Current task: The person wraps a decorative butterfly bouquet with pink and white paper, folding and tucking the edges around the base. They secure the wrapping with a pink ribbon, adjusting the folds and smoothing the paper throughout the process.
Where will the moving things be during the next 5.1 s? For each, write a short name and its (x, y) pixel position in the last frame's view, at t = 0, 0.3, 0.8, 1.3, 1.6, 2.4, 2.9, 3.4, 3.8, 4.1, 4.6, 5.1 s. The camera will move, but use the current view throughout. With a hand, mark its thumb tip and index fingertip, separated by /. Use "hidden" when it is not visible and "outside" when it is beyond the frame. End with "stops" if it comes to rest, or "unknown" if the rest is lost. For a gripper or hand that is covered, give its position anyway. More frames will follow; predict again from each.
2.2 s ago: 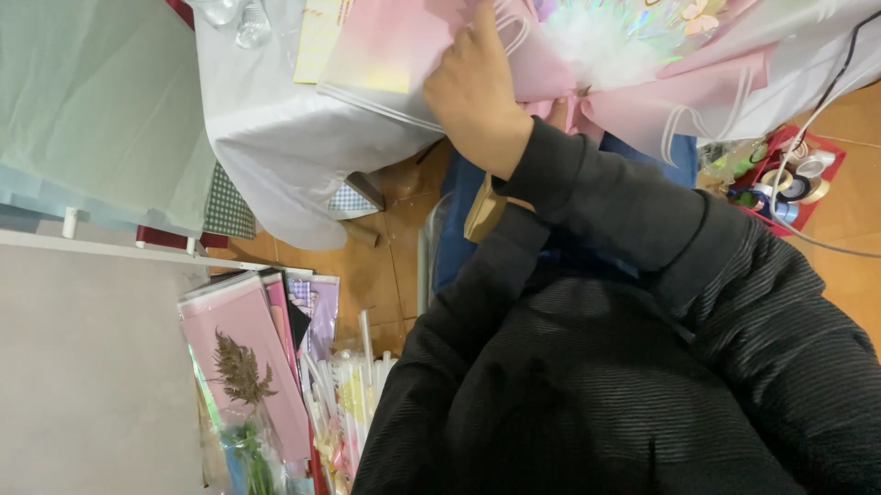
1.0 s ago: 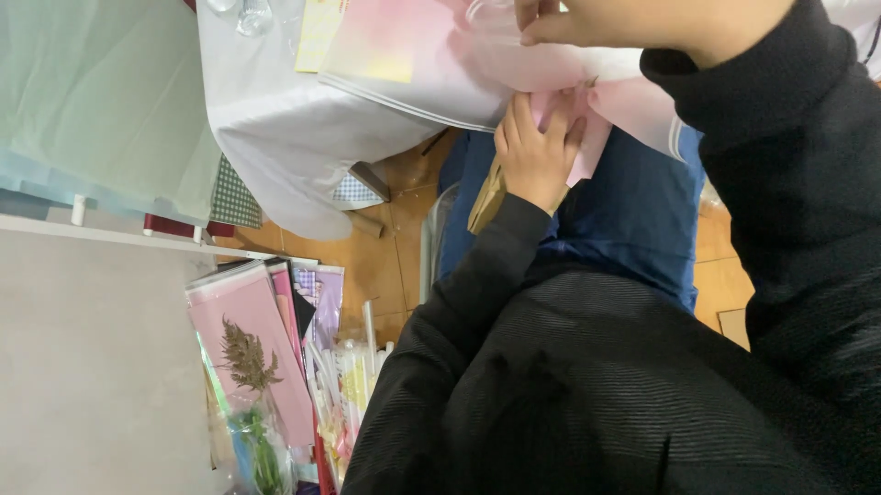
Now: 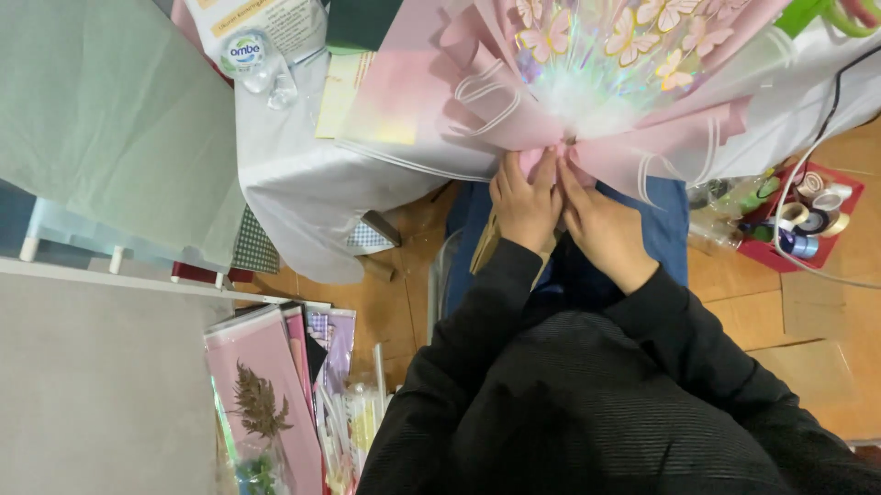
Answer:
pink-wrapped butterfly bouquet: (578, 94) (579, 99) (578, 107) (576, 107) (577, 104) (579, 106) (581, 107) (577, 107) (636, 117) (582, 108) (564, 114) (575, 107)
left hand: (559, 172)/(552, 146) (555, 176)/(551, 143) (554, 180)/(555, 148) (553, 179)/(556, 146) (570, 177)/(554, 145) (571, 178)/(556, 146) (575, 182)/(557, 147) (570, 178)/(553, 147) (573, 186)/(521, 145) (576, 185)/(540, 148) (576, 185)/(554, 154) (575, 182)/(549, 152)
right hand: (566, 206)/(556, 162) (565, 203)/(552, 164) (559, 204)/(547, 163) (550, 215)/(547, 181) (610, 240)/(594, 231) (619, 224)/(641, 169) (606, 180)/(604, 177) (730, 100)/(723, 94) (510, 130)/(511, 133) (506, 118)/(475, 131) unknown

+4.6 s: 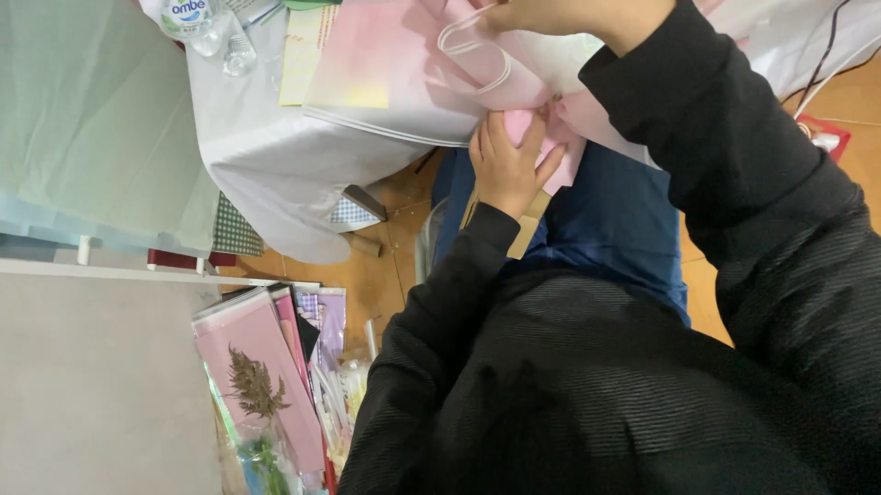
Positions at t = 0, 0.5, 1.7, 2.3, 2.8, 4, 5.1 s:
pink-wrapped butterfly bouquet: (551, 66) (563, 58) (572, 60) (570, 50) (608, 39) (552, 28) outside
left hand: (565, 144)/(542, 111) (564, 141)/(537, 109) (534, 168)/(545, 100) (574, 160)/(545, 97) (553, 142)/(512, 98) (580, 133)/(546, 97) (594, 30)/outside

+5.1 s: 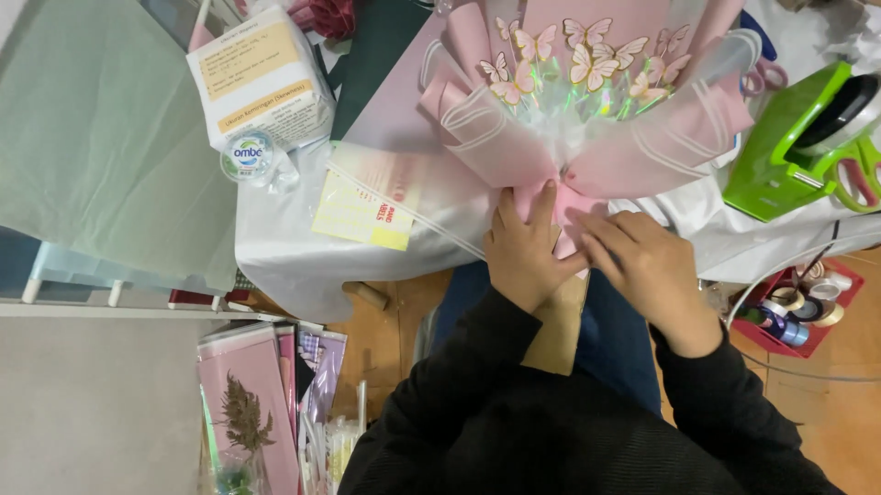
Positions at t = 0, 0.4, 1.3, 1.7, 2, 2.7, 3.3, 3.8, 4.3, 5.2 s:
pink-wrapped butterfly bouquet: (571, 131) (574, 129) (574, 124) (574, 126) (571, 123) (570, 123) (575, 120) (586, 120) stops
left hand: (600, 243)/(549, 179) (587, 244)/(551, 180) (587, 238)/(553, 180) (570, 223)/(555, 180) (572, 242)/(549, 183) (606, 249)/(556, 174) (607, 247)/(549, 174) (593, 237)/(558, 172) (600, 229)/(558, 174) (608, 224)/(557, 168)
right hand: (583, 236)/(583, 227) (562, 224)/(561, 210) (560, 233)/(563, 201) (554, 221)/(551, 211) (556, 226)/(548, 206) (557, 227)/(553, 210) (701, 233)/(676, 245) (832, 168)/(815, 186) (833, 159)/(814, 183) (743, 206)/(726, 239)

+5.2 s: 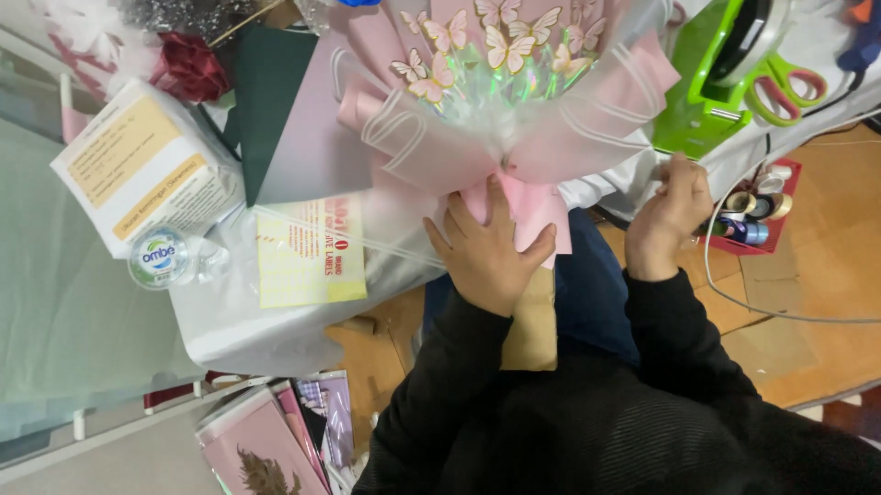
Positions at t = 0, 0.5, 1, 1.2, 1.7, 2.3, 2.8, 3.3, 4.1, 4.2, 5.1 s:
pink-wrapped butterfly bouquet: (502, 121) (497, 129) (504, 129) (499, 132) (497, 131) (501, 132) (499, 126) (499, 133) (514, 140) stops
left hand: (557, 219)/(490, 177) (548, 220)/(491, 186) (569, 240)/(515, 191) (562, 233)/(502, 202) (563, 234)/(501, 201) (568, 242)/(508, 193) (565, 237)/(501, 197) (564, 244)/(507, 193) (555, 239)/(500, 197) (550, 238)/(501, 197) (538, 237)/(500, 196)
right hand: (680, 156)/(673, 192) (543, 269)/(530, 266) (528, 225)/(510, 207) (543, 182)/(549, 215) (563, 168)/(535, 182) (560, 174)/(534, 184) (557, 165)/(544, 166) (562, 173)/(542, 192) (525, 191)/(524, 193) (523, 200)/(519, 203) (541, 241)/(525, 220)

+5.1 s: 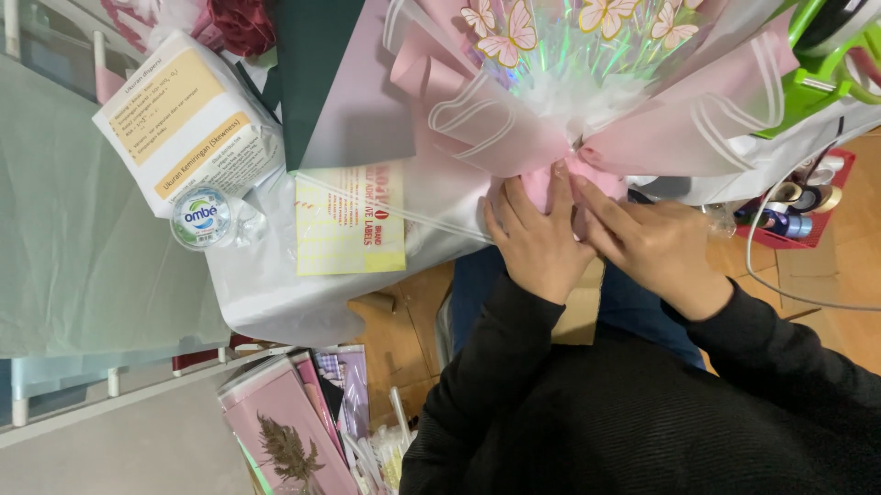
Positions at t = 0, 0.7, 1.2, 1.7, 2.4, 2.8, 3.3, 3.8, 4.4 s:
left hand: (591, 207)/(558, 160) (613, 213)/(560, 159) (615, 211)/(559, 156) (616, 214)/(562, 158) (589, 206)/(562, 161) (592, 203)/(560, 158) (623, 203)/(560, 160) (574, 189)/(563, 156) (550, 187)/(531, 149)
right hand: (597, 211)/(581, 188) (598, 171)/(587, 158) (589, 165)/(589, 165) (597, 160)/(601, 164) (590, 202)/(582, 171) (593, 196)/(578, 165) (599, 191)/(593, 157) (575, 207)/(586, 167) (556, 196)/(558, 165)

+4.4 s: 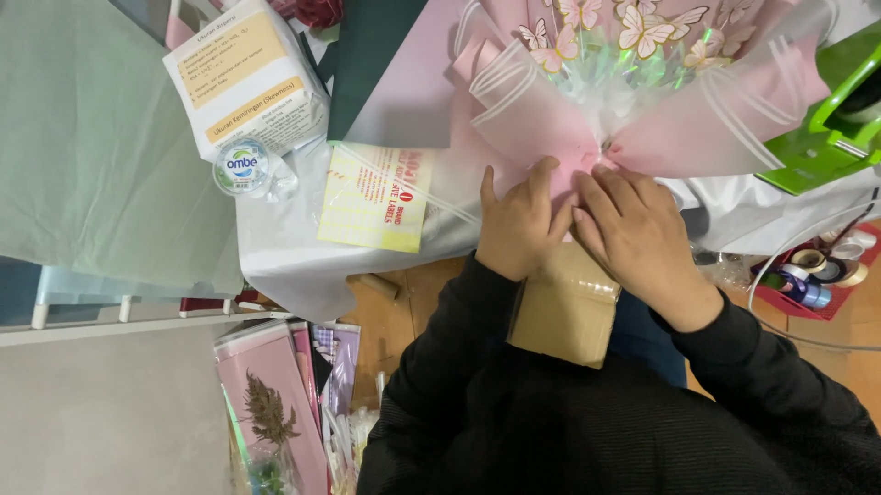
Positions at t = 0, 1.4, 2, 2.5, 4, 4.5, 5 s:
pink-wrapped butterfly bouquet: (611, 107) (611, 109) (609, 108) (609, 102) (631, 102) (640, 103) (615, 114)
left hand: (567, 200)/(556, 161) (603, 159)/(577, 156) (548, 166)/(543, 163) (538, 210)/(519, 194) (577, 235)/(555, 191) (586, 235)/(566, 158) (566, 215)/(554, 171)
right hand: (571, 207)/(578, 178) (537, 209)/(571, 192) (541, 211)/(554, 170) (542, 213)/(549, 171) (569, 195)/(565, 172) (606, 200)/(614, 194) outside

